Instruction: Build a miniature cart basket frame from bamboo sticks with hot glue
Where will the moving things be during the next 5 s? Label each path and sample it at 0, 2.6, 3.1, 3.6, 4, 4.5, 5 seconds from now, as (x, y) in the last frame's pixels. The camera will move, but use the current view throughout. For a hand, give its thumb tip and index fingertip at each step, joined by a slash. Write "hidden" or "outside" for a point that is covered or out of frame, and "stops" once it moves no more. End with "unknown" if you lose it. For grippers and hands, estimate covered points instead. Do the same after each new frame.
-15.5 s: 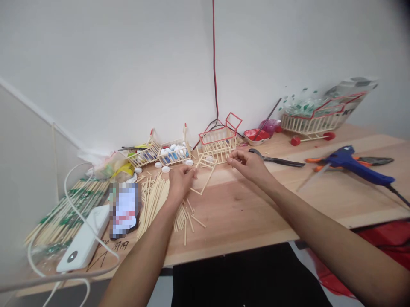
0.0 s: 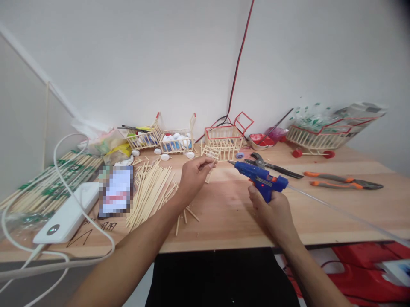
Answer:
blue hot glue gun: (261, 179) (343, 181) stops
left hand: (212, 165)/(217, 165) (212, 163)/(214, 161) (212, 164)/(214, 161) (213, 162)/(214, 160) (212, 160)/(211, 158) (193, 153)/(195, 150) (201, 160)/(202, 164)

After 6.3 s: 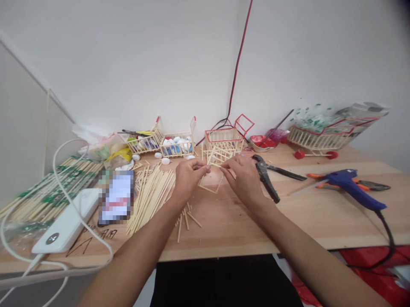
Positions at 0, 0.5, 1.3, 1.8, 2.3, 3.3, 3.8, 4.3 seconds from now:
left hand: (210, 166)/(209, 168) (210, 167)/(209, 168) (209, 167)/(209, 170) (208, 167)/(208, 170) (207, 167)/(208, 170) (203, 165)/(204, 167) stops
right hand: (223, 168)/(223, 170) (222, 168)/(224, 170) (221, 169)/(223, 173) (220, 169)/(221, 170) (226, 166)/(225, 169) (242, 155)/(246, 152) (249, 157)/(259, 142) unknown

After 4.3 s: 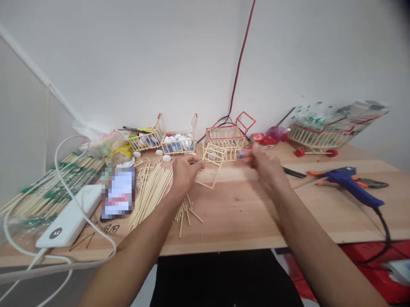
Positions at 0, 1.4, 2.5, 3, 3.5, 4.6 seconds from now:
small bamboo stick frame: (209, 166) (215, 166) (219, 163) (219, 162) (217, 166) (215, 169)
left hand: (203, 162)/(204, 164) (211, 164)/(210, 166) (215, 165)/(212, 167) (215, 166)/(212, 165) (217, 163)/(218, 162) (215, 163)/(212, 167)

